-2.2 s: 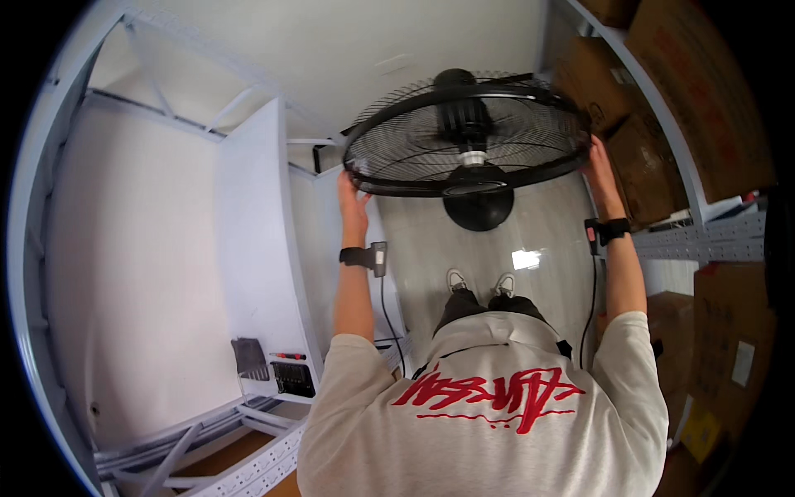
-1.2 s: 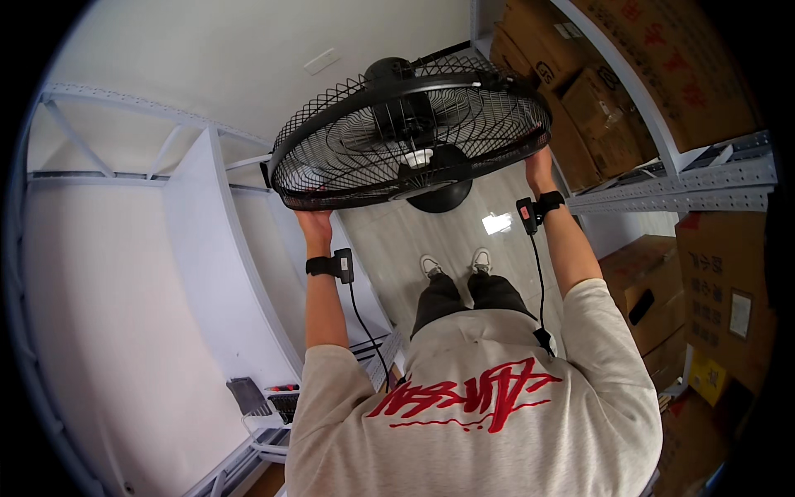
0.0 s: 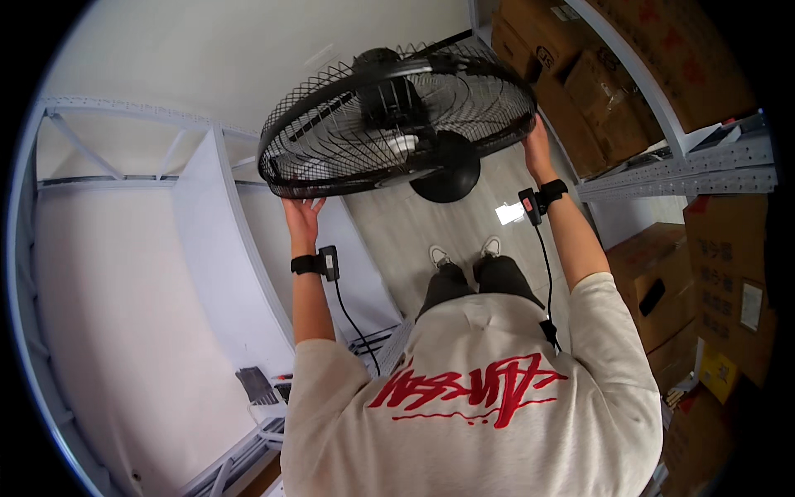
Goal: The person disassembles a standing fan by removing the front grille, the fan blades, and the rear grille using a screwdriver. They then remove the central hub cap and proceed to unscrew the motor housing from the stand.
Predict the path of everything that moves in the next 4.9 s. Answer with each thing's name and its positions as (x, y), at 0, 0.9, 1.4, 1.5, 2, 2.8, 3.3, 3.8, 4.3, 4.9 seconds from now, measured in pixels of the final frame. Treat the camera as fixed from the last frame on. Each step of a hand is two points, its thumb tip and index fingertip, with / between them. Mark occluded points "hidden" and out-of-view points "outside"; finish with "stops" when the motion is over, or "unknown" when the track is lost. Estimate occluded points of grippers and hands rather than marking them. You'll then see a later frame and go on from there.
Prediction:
black grille retaining ring: (397, 127) (392, 145) (396, 144) (398, 146) (395, 130) (385, 127) (391, 120) (395, 121) (388, 127) (384, 129)
left hand: (282, 189)/(293, 175) (275, 194)/(291, 178) (278, 193)/(292, 179) (277, 195)/(292, 181) (275, 186)/(290, 172) (352, 105)/(336, 77) (379, 83)/(362, 70) (383, 96)/(368, 82) (352, 122)/(325, 87) (344, 114)/(328, 92)
right hand: (529, 113)/(518, 111) (521, 137)/(517, 127) (530, 138)/(527, 140) (531, 140)/(529, 143) (528, 126)/(520, 123) (492, 81)/(495, 65) (488, 91)/(502, 78) (491, 105)/(501, 92) stops

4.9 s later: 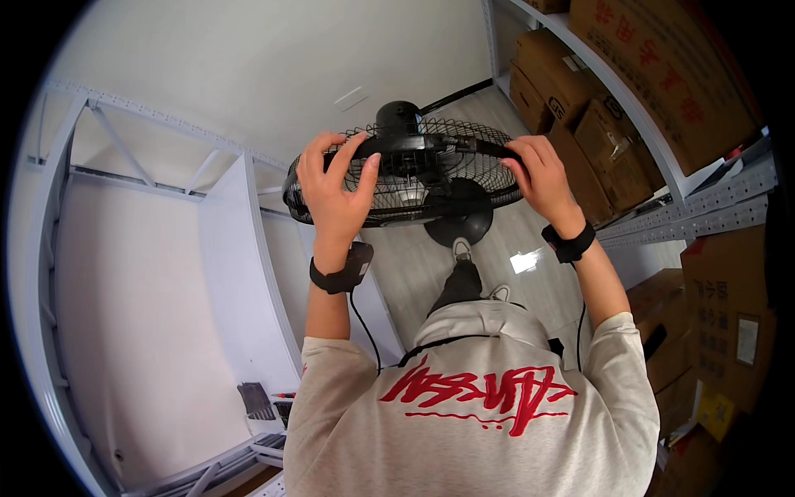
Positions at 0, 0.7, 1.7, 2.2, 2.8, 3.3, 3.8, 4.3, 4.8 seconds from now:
round wire front grille: (411, 212) (408, 213) (413, 208) (412, 215) (416, 213) (437, 211) (429, 199) (453, 208) (449, 255)
black grille retaining ring: (407, 175) (404, 175) (406, 179) (402, 185) (405, 187) (451, 196) (442, 197) (438, 223) (434, 241)
black standing fan: (405, 159) (405, 157) (404, 149) (397, 154) (394, 155) (396, 143) stops
left hand: (375, 160)/(363, 139) (284, 189)/(276, 173) (297, 212)/(297, 207) (306, 221)/(294, 220) (320, 222)/(314, 228) (366, 166)/(373, 157) (362, 178)/(371, 185) (358, 201)/(360, 205) (369, 227)/(358, 234)
right hand: (504, 162)/(512, 147) (510, 163)/(517, 149) (531, 156)/(535, 145) (535, 144)/(533, 134) (553, 136)/(548, 126) (543, 123)/(543, 116) (528, 134)/(525, 127) (543, 164)/(540, 152) (545, 218)/(540, 214)

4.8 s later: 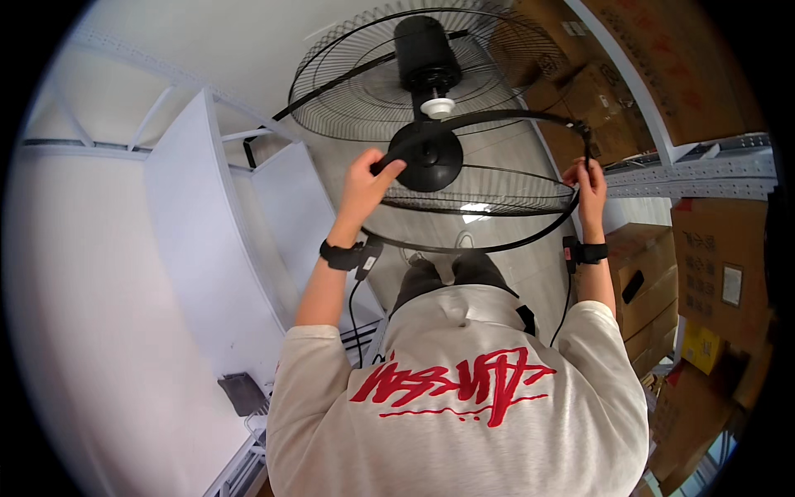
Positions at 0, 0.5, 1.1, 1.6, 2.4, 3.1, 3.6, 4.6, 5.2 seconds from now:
round wire front grille: (475, 199) (469, 203) (480, 214) (466, 191) (400, 239) (374, 241) (398, 225) (379, 225) (383, 233)
black grille retaining ring: (476, 181) (467, 198) (480, 206) (499, 235) (504, 181) (382, 230) (404, 207) (389, 218) (395, 213)
left hand: (403, 163)/(383, 173) (377, 178)/(367, 186) (400, 212)/(400, 216) (419, 199)/(421, 212) (383, 242)/(389, 245) (377, 247)/(376, 234) (401, 237)/(401, 222) (409, 236)/(411, 224) (368, 237)/(363, 223)
right hand: (579, 166)/(573, 162) (551, 186)/(556, 187) (558, 173)/(557, 163) (577, 219)/(573, 215) (506, 197)/(521, 207) (372, 239)/(369, 211) (377, 213)/(369, 186) (380, 222)/(380, 188) (400, 187)/(395, 167)

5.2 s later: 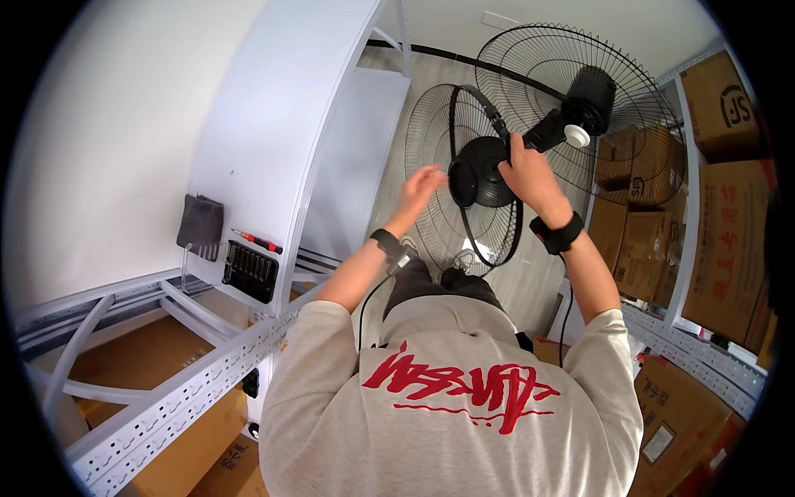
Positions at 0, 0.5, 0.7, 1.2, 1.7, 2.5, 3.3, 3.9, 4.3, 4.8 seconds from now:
round wire front grille: (463, 183) (490, 172) (514, 160) (535, 168) (510, 155) (348, 66) (319, 74) (318, 62) (315, 58) (317, 51)
black grille retaining ring: (486, 176) (534, 147) (555, 140) (547, 150) (520, 141) (352, 69) (321, 75) (320, 64) (315, 61) (319, 55)
left hand: (439, 179)/(439, 167) (390, 176)/(417, 177) (418, 165)/(451, 168) (416, 165)/(439, 172) (402, 172)/(401, 169) (254, 140)/(250, 132) (243, 145)/(242, 142) (248, 131)/(246, 134) (254, 129)/(251, 128) (257, 119)/(254, 117)
right hand: (507, 161)/(515, 145) (639, 171)/(643, 134) (677, 179)/(679, 142) (674, 166)/(675, 138) (657, 144)/(658, 117) outside (393, 26)/(397, 22) (403, 31)/(407, 38) (413, 35)/(410, 41) (410, 26)/(414, 28)

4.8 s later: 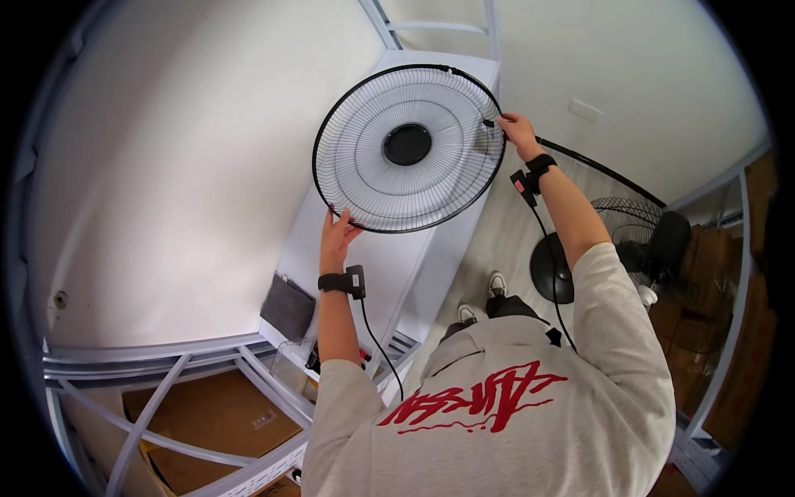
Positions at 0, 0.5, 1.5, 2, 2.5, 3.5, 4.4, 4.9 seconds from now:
black standing fan: (662, 257) (662, 257) (662, 257) (662, 257) (679, 278) (685, 283) (707, 272) (712, 275)
white plastic hub cap: (647, 296) (647, 296) (647, 296) (681, 323) (687, 326) (689, 325) (708, 307) (716, 313)
left hand: (346, 209)/(342, 204) (348, 207)/(339, 202) (604, 264)/(609, 250) (638, 268)/(646, 259) (622, 223)/(635, 189) (625, 229)/(649, 221) (659, 273)/(689, 252) (648, 254)/(673, 236)
right hand: (495, 117)/(497, 116) (495, 117)/(502, 116) (646, 313)/(645, 307) (630, 289)/(651, 288) (636, 289)/(658, 292) (645, 297)/(660, 298) (682, 293)/(695, 293) (671, 291)/(680, 292)

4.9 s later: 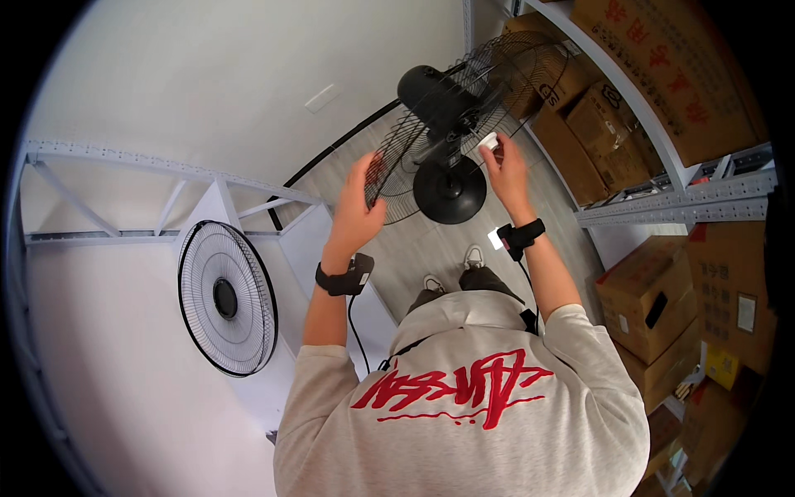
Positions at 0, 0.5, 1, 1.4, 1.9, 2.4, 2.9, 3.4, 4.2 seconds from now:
left hand: (376, 196)/(374, 153) (389, 181)/(380, 147) (381, 177)/(377, 144) (382, 183)/(381, 146) (378, 187)/(376, 146) stops

